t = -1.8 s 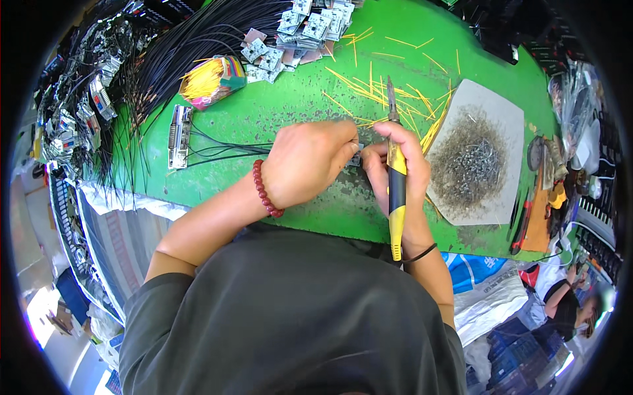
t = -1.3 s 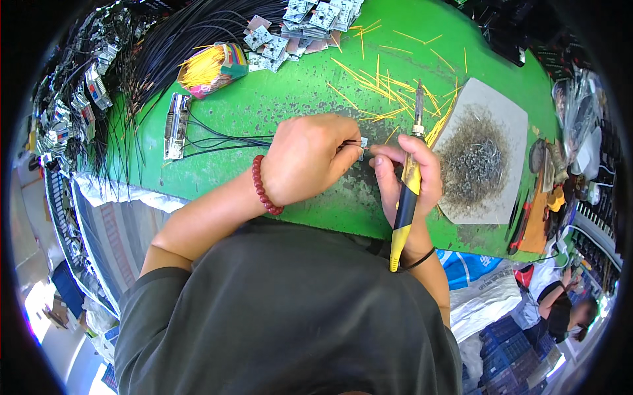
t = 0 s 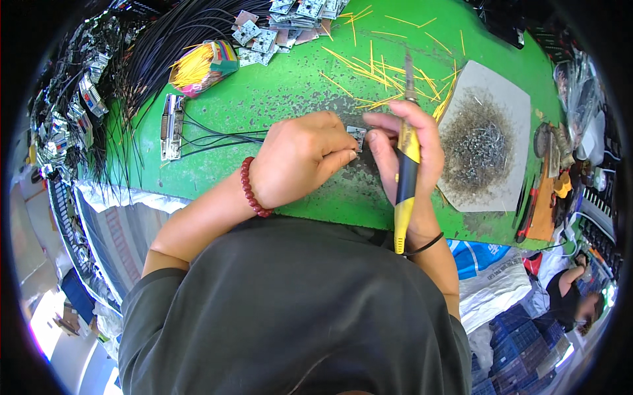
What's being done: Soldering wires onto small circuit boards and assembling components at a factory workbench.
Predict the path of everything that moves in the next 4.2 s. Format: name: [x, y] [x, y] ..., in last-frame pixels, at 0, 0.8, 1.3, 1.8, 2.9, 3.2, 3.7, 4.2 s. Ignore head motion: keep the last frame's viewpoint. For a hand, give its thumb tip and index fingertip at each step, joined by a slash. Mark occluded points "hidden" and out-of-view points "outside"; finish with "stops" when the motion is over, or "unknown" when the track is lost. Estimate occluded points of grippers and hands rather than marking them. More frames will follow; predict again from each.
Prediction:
yellow and black soldering iron: [408, 163] [409, 171] [410, 175] [412, 178] [407, 176] [413, 177] [411, 180] [415, 172]
left hand: [346, 157]/[349, 148] [341, 144]/[341, 139] [343, 143]/[342, 140] [344, 144]/[339, 142] [344, 145]/[340, 144] [344, 144]/[337, 144] [343, 148]/[338, 147] [346, 154]/[339, 154]
right hand: [369, 135]/[388, 105] [367, 149]/[392, 124] [372, 149]/[399, 123] [375, 150]/[394, 127] [375, 153]/[389, 131] [374, 156]/[392, 132] [376, 158]/[394, 135] [370, 156]/[386, 127]

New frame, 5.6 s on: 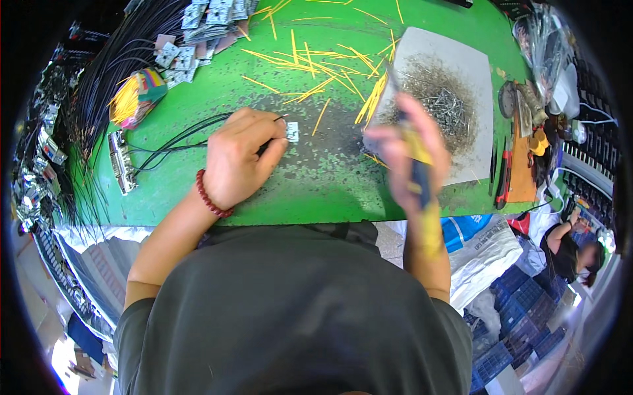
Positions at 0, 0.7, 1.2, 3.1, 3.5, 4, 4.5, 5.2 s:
yellow and black soldering iron: [418, 166] [469, 173] [468, 172] [379, 188] [379, 187] [378, 184] [382, 186] [339, 122]
right hand: [387, 145]/[397, 103] [453, 150]/[460, 141] [453, 152]/[462, 142] [352, 183]/[370, 164] [353, 182]/[370, 163] [351, 178]/[364, 160] [360, 183]/[378, 161] [304, 108]/[303, 78]

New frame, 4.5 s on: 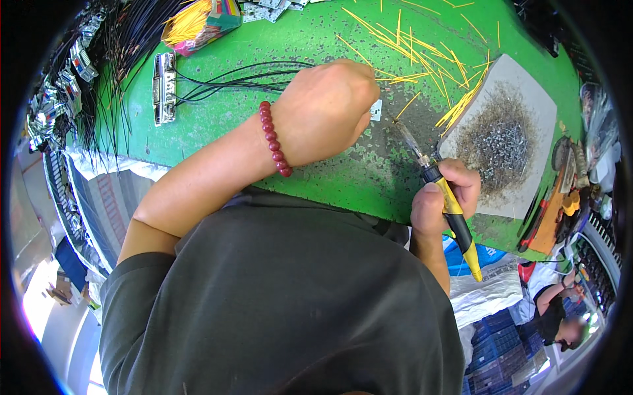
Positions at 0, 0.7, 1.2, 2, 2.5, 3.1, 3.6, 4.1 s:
yellow and black soldering iron: [445, 196] [424, 118] [428, 150] [415, 143] [459, 198] [441, 193] stops
right hand: [427, 187]/[446, 169] [390, 90]/[403, 60] [396, 114]/[415, 90] [388, 117]/[401, 88] [463, 198]/[450, 143] [417, 174]/[434, 162] stops

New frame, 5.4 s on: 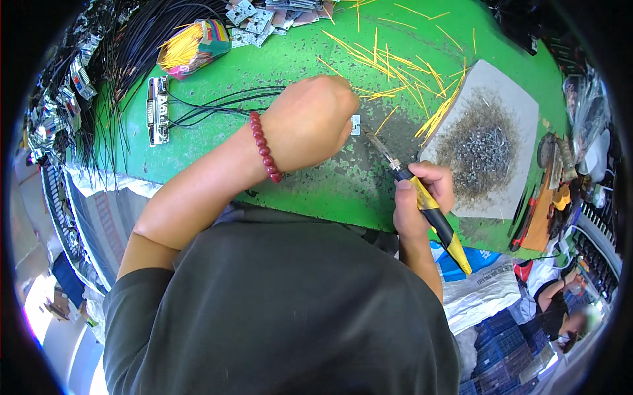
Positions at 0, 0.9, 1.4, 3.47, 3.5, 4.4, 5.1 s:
yellow and black soldering iron: [421, 197] [418, 194] [476, 243] [533, 26] [529, 21] [525, 23] [517, 6]
left hand: [341, 120]/[331, 118] [338, 116]/[329, 115] [323, 118]/[312, 116] unknown
right hand: [399, 181]/[414, 170] [393, 174]/[406, 166] [467, 201]/[472, 199] unknown

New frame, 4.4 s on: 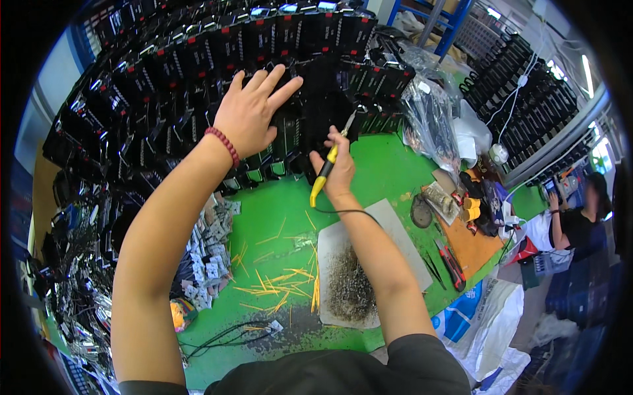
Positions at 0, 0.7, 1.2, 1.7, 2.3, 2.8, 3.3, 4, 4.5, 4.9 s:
yellow and black soldering iron: [331, 160] [315, 160] [377, 149] [376, 288] [319, 314] [271, 291] [258, 285] [290, 315] [288, 338] [313, 335]
black plastic housing with handle: [322, 114] [328, 114] [343, 120] [272, 243] [262, 273] [248, 276] [250, 260] [256, 280] stops
left hand: [269, 123]/[299, 78] [266, 124]/[296, 76] [264, 130]/[294, 73] [247, 284]/[248, 223] [244, 284]/[246, 259] [239, 330]/[228, 312] [208, 312]/[215, 305] [256, 327]/[261, 320] [264, 326]/[265, 319] [273, 330]/[271, 327]
right hand: [313, 156]/[331, 138] [310, 154]/[314, 135] [372, 129]/[391, 122] [349, 256]/[368, 231] [299, 296]/[290, 296] [257, 280]/[244, 275] [244, 270]/[242, 267] [269, 310]/[269, 301] [273, 334]/[270, 324] [287, 324]/[288, 316]

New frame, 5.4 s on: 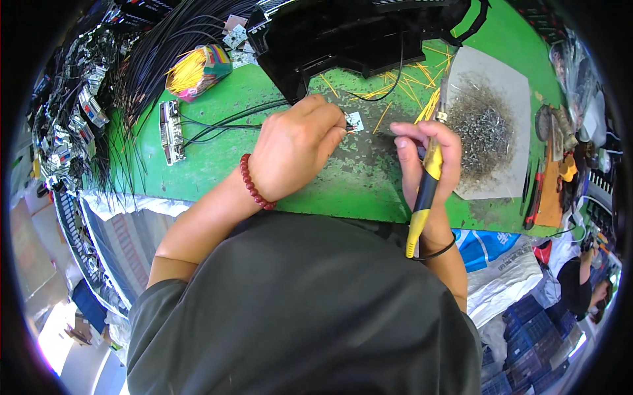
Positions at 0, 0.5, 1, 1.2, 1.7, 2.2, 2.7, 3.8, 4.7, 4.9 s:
yellow and black soldering iron: [431, 168] [468, 149] [385, 149] [380, 142] [390, 155] [413, 162] [408, 163] [404, 165] [413, 165] [412, 160]
small square circuit board: [354, 121] [354, 121] [348, 123] [355, 123] [355, 133] [356, 139] stops
left hand: [335, 131]/[333, 128] [339, 133]/[336, 130] [339, 131]/[335, 129] [344, 134]/[339, 131] [346, 133]/[341, 130] [348, 134]/[345, 132] [350, 134]/[344, 132] [346, 131]/[342, 131] [351, 131]/[347, 129] [353, 133]/[350, 129]
right hand: [398, 138]/[421, 121] [430, 116]/[447, 99] [368, 136]/[363, 117] [365, 134]/[356, 114] [363, 141]/[369, 116] [373, 137]/[393, 115] [373, 138]/[387, 117] [369, 140]/[380, 122] [377, 137]/[390, 117] [374, 135]/[389, 113]

